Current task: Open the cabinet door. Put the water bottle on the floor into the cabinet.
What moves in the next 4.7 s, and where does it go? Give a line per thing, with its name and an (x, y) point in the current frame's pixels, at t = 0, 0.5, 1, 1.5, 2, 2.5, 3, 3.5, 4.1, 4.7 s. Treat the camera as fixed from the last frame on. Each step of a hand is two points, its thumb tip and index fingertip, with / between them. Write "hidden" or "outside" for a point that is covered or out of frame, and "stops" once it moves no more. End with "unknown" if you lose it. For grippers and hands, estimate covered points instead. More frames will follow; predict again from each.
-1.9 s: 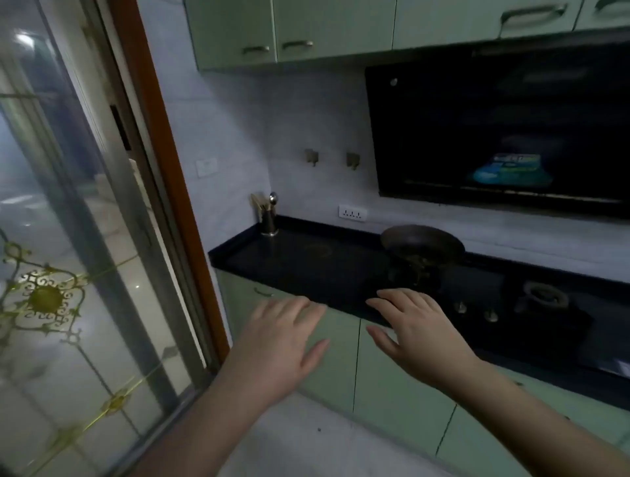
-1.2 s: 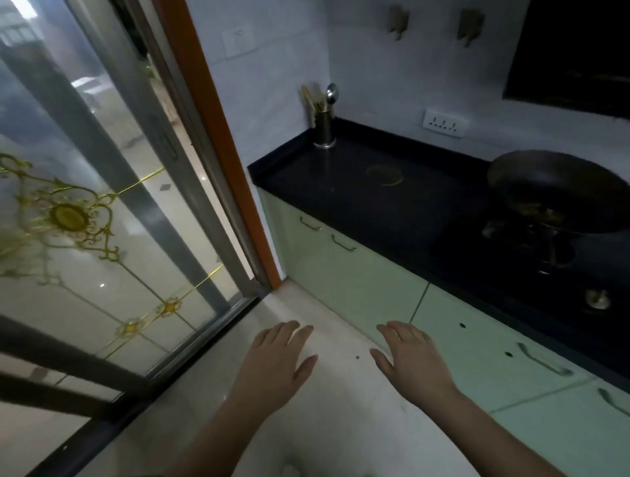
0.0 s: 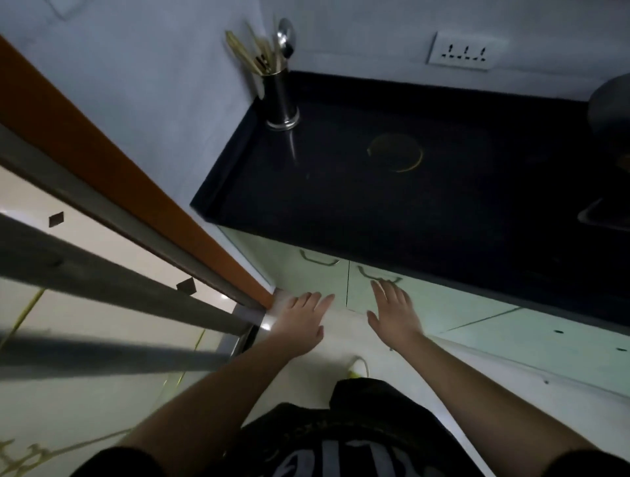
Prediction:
light green cabinet door: (300, 271) (300, 271) (282, 272) (250, 296) (247, 306) (239, 312) (199, 319) (184, 320) hidden hidden
light green cabinet door: (431, 307) (431, 307) (422, 317) (429, 351) (461, 384) (476, 396) (480, 392) stops
left hand: (323, 323)/(331, 289) (328, 285)/(334, 254) (307, 309)/(319, 284) (270, 355)/(261, 334) (262, 353)/(241, 319) (239, 362)/(266, 338) (186, 379)/(196, 348) (208, 377)/(215, 368) outside outside
right hand: (368, 308)/(376, 277) (356, 293)/(373, 269) (345, 316)/(373, 314) (374, 406)/(401, 410) outside/(479, 471) outside/(494, 476) (354, 458)/(367, 435) outside outside outside

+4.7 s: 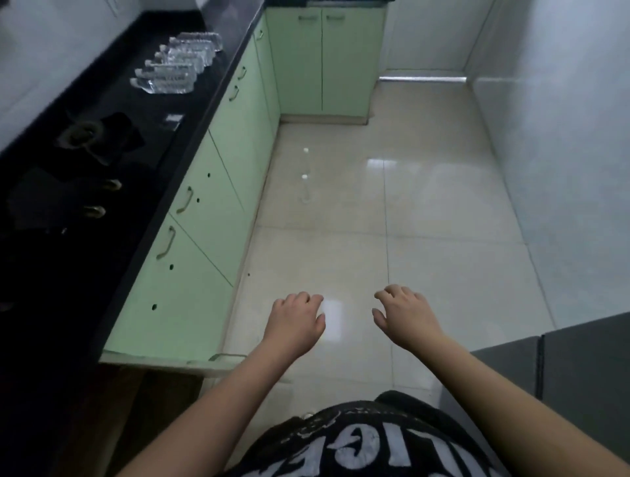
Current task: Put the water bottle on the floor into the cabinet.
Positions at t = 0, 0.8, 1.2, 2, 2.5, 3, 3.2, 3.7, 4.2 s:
clear water bottle with white cap: (304, 186) (304, 186) (304, 186) (304, 186) (304, 186) (304, 186) (304, 186) (305, 193) (318, 151)
clear water bottle with white cap: (306, 158) (306, 158) (306, 158) (306, 158) (306, 158) (306, 158) (306, 158) (305, 165) (314, 143)
left hand: (321, 312)/(319, 296) (373, 166)/(368, 159) (347, 124)/(342, 121) (303, 101)/(297, 102) (321, 101)/(309, 106) (320, 148)/(313, 155) (324, 172)/(317, 180) (310, 189)/(303, 198) (326, 152)/(325, 158)
right hand: (374, 306)/(377, 293) (420, 168)/(422, 165) (389, 124)/(390, 121) (327, 78)/(324, 77) (322, 75)/(312, 79) (319, 132)/(312, 132) (319, 153)/(312, 149) (309, 174)/(305, 170) (326, 146)/(321, 144)

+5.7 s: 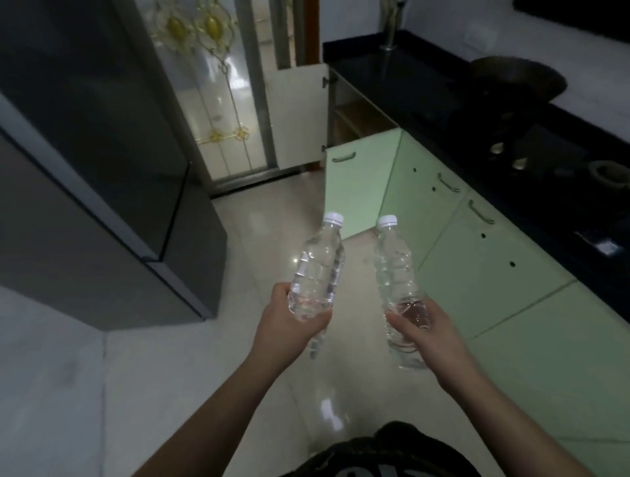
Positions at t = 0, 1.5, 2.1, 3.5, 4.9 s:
clear water bottle with white cap: (317, 283) (240, 69) (291, 57) (332, 109) (350, 106)
clear water bottle with white cap: (400, 290) (278, 76) (315, 67) (342, 120) (357, 114)
left hand: (328, 311)/(305, 294) (248, 79)/(241, 79) (293, 67)/(290, 67) (332, 114)/(331, 117) (345, 111)/(349, 107)
right hand: (385, 318)/(394, 309) (271, 85)/(279, 86) (308, 76)/(316, 75) (334, 124)/(337, 128) (352, 119)/(363, 120)

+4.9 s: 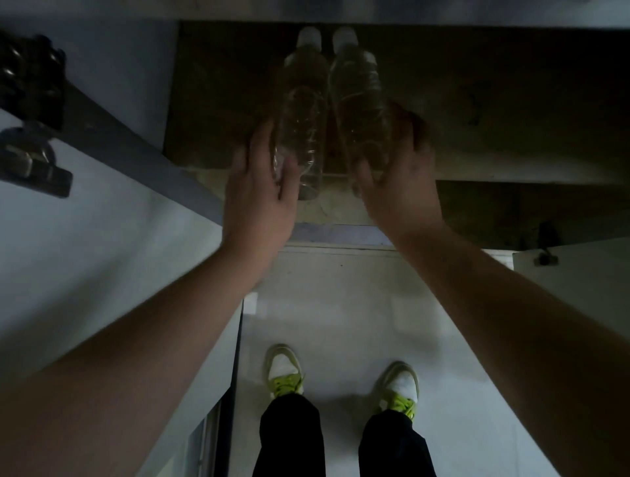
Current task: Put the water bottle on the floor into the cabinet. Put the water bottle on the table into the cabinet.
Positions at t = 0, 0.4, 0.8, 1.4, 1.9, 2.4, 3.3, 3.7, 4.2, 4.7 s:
clear water bottle with white cap: (301, 116) (305, 104) (304, 74) (304, 95) hidden hidden hidden hidden hidden hidden
clear water bottle with white cap: (360, 113) (353, 102) (344, 74) (349, 96) hidden hidden hidden hidden hidden hidden
left hand: (294, 153)/(274, 113) (294, 192)/(303, 138) (287, 153)/(293, 88) (305, 176)/(309, 124) outside unknown
right hand: (352, 152)/(392, 109) (348, 177)/(368, 122) (343, 151)/(357, 86) (367, 204)/(391, 136) unknown

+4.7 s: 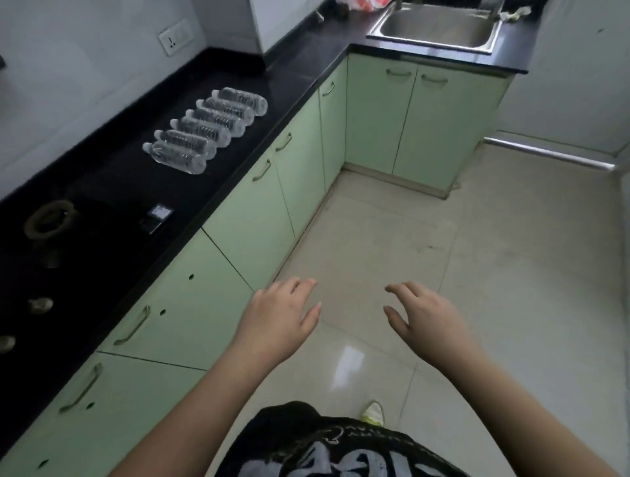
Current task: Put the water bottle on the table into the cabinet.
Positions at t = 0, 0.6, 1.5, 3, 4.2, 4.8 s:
clear water bottle with white cap: (186, 144) (186, 144) (186, 144) (209, 147) (237, 164) (276, 169)
clear water bottle with white cap: (240, 101) (240, 101) (240, 101) (258, 102) (280, 108) (286, 112)
left hand: (319, 304)/(315, 282) (228, 199)/(221, 189) (223, 126)/(213, 125) (218, 135)/(197, 127) (255, 150)/(220, 154) (292, 144)/(273, 160)
right hand: (387, 310)/(389, 292) (281, 185)/(282, 177) (264, 101)/(261, 100) (255, 101)/(248, 93) (286, 110)/(274, 91) (292, 107)/(282, 111)

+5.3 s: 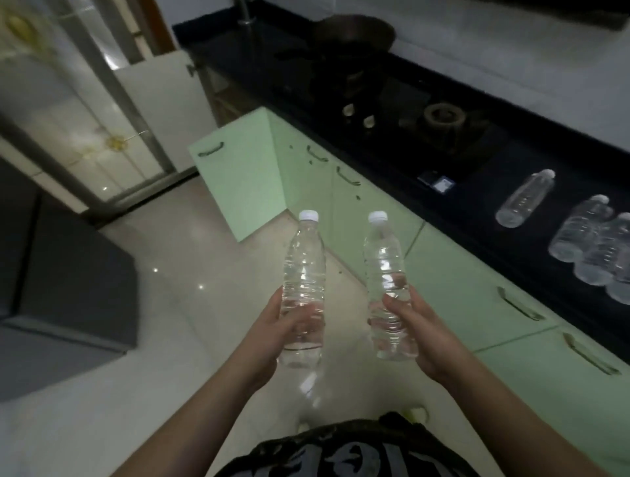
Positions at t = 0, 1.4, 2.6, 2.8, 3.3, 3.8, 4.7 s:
clear water bottle with white cap: (304, 288) (19, 195) (58, 55) (72, 47) (115, 41) (166, 62) (227, 105)
clear water bottle with white cap: (387, 286) (82, 164) (104, 60) (112, 58) (135, 53) (185, 74) (234, 113)
left hand: (323, 308)/(315, 294) (55, 207)/(37, 209) (71, 75)/(72, 70) (83, 67)/(86, 62) (119, 62)/(123, 56) (166, 78)/(171, 77) (230, 113)/(233, 114)
right hand: (383, 300)/(379, 284) (91, 185)/(102, 175) (108, 78)/(116, 72) (113, 73)/(124, 69) (131, 66)/(147, 63) (177, 81)/(193, 85) (229, 118)/(241, 120)

